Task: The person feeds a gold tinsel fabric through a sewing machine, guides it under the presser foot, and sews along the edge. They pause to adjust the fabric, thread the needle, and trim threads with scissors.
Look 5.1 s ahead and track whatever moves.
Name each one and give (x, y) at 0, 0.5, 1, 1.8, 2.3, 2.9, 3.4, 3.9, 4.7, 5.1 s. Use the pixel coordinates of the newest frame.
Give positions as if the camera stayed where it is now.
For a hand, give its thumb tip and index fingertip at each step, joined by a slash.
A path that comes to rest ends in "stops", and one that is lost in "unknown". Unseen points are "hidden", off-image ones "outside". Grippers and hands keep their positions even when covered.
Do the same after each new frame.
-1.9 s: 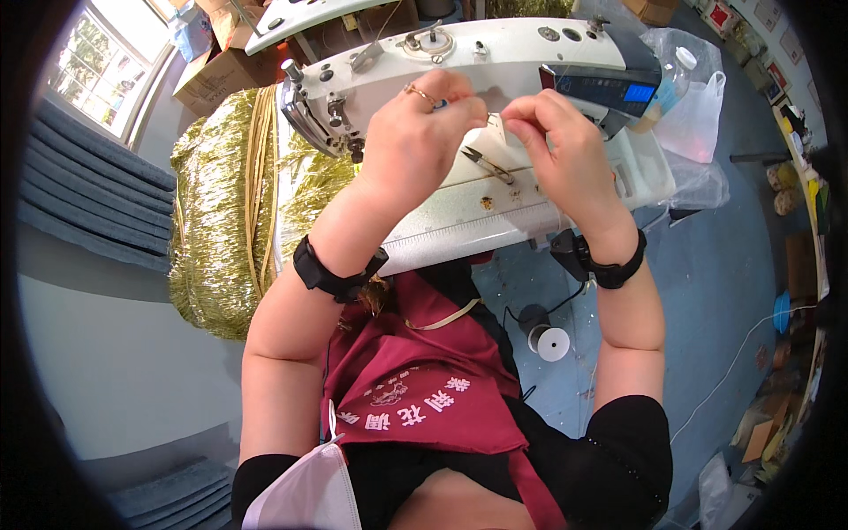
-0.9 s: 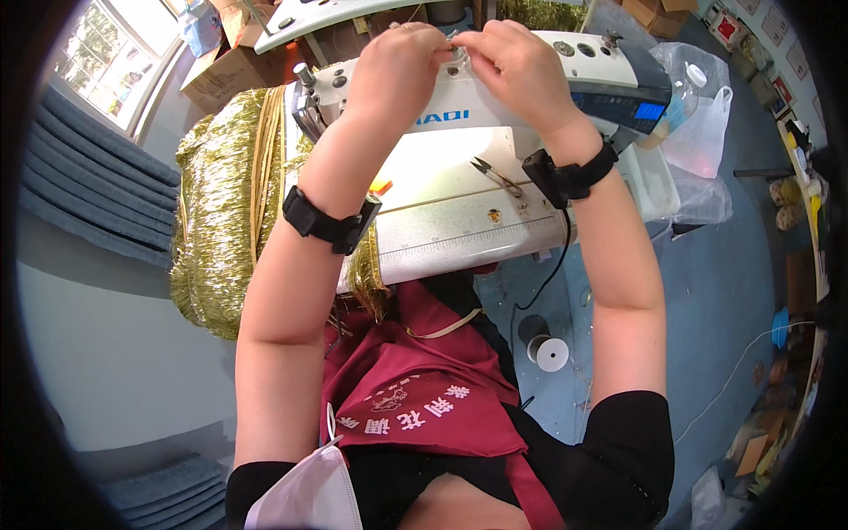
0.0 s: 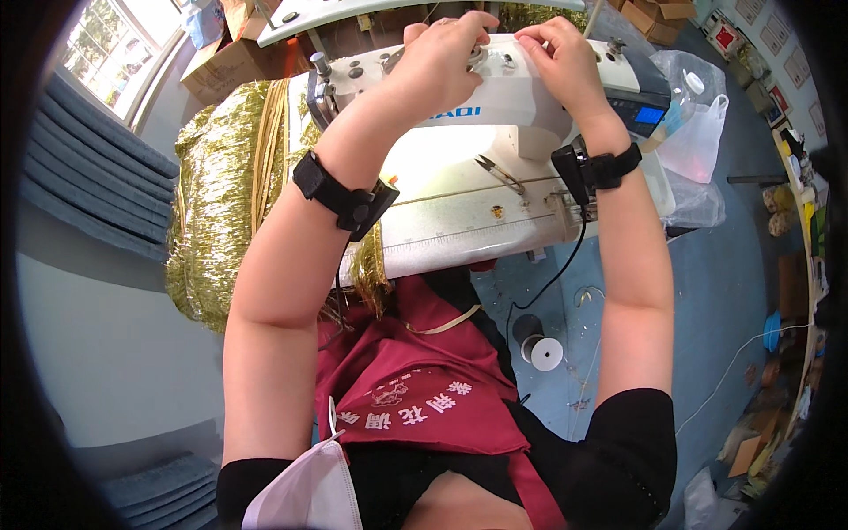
gold tinsel fringe fabric: (307, 138) (307, 138) (313, 187) (321, 187) (320, 186) (320, 185) (319, 187) (318, 186) (325, 188) (330, 188)
narrow gold ribbon: (448, 325) (448, 325) (413, 329) (418, 327) (417, 325) (417, 324) (415, 324) stops
left hand: (470, 79)/(489, 17) (416, 304)/(429, 265) (366, 224)/(372, 191) (363, 228)/(376, 199) (366, 233)/(380, 204) (371, 236)/(381, 205) (372, 238)/(381, 206) (371, 232)/(381, 201) (341, 252)/(347, 215) (338, 254)/(346, 217)
right hand: (522, 40)/(521, 38) (532, 162)/(533, 148) (381, 239)/(394, 225) (388, 261)/(378, 248) (389, 262)/(382, 250) (390, 260)/(384, 250) (389, 258)/(384, 248) (390, 252)/(384, 244) (387, 230)/(379, 221) (381, 212)/(376, 201)

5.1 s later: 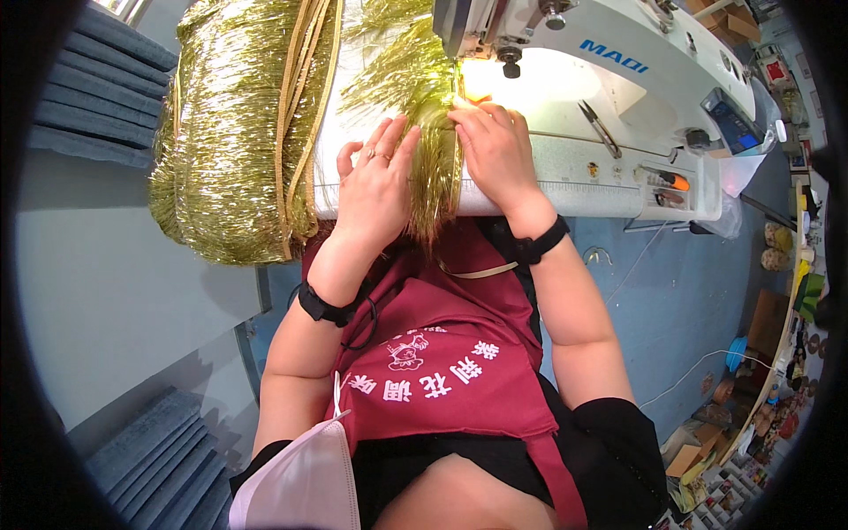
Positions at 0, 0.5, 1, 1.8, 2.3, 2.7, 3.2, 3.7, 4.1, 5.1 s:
gold tinsel fringe fabric: (411, 90) (407, 98) (400, 116) (407, 112) (410, 108) (419, 111) (422, 126) (424, 127) (417, 119) (427, 115)
narrow gold ribbon: (474, 274) (476, 273) (452, 255) (468, 259) (466, 248) (452, 252) (447, 240) (451, 236) (445, 239) (474, 249)
left hand: (392, 174)/(414, 130) (423, 193)/(446, 160) (380, 231)/(388, 221) (463, 211)/(454, 164) (437, 201)/(436, 158) (430, 156)/(427, 109) (426, 105)/(423, 67) (428, 95)/(429, 56) (429, 41)/(427, 18) (422, 123)/(422, 76)
right hand: (458, 133)/(454, 118) (489, 185)/(485, 174) (448, 240)/(440, 229) (468, 253)/(465, 250) (464, 227)/(463, 227) (466, 196)/(463, 199) (467, 162)/(464, 169) (474, 150)/(469, 154) (479, 182)/(488, 153) (472, 229)/(485, 203)

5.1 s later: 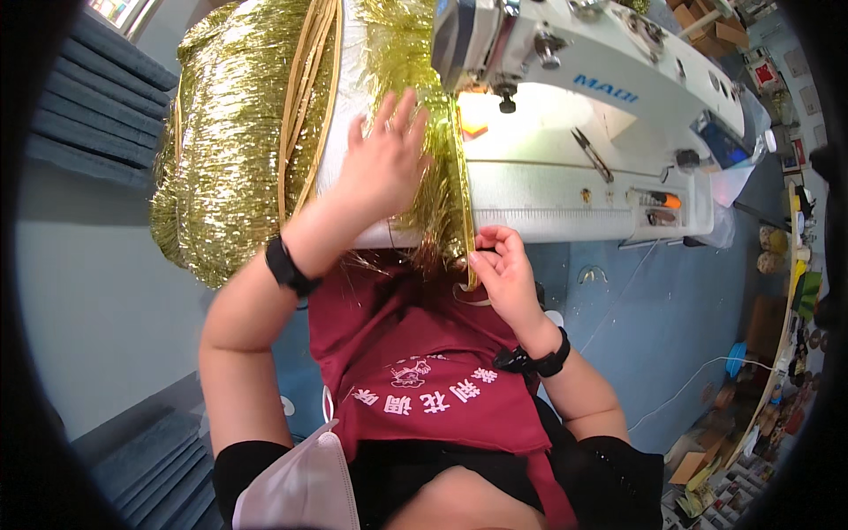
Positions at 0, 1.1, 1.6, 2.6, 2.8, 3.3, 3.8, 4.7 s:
gold tinsel fringe fabric: (424, 146) (401, 150) (402, 157) (406, 161) (406, 160) (406, 161) (408, 154) (405, 128)
narrow gold ribbon: (472, 276) (498, 289) (475, 320) (472, 312) (471, 311) (470, 311) (468, 308) (461, 292)
left hand: (420, 153)/(419, 106) (436, 258)/(421, 260) (453, 258)/(440, 259) (461, 266)/(450, 270) (462, 266)/(450, 269) (462, 265)/(454, 263) (462, 255)/(453, 254) (459, 208)/(448, 204)
right hand: (470, 256)/(481, 230) (399, 221)/(398, 196) (513, 273)/(500, 263) (465, 232)/(458, 215) (466, 234)/(458, 217) (471, 239)/(462, 221) (474, 234)/(463, 214) (473, 190)/(460, 166)

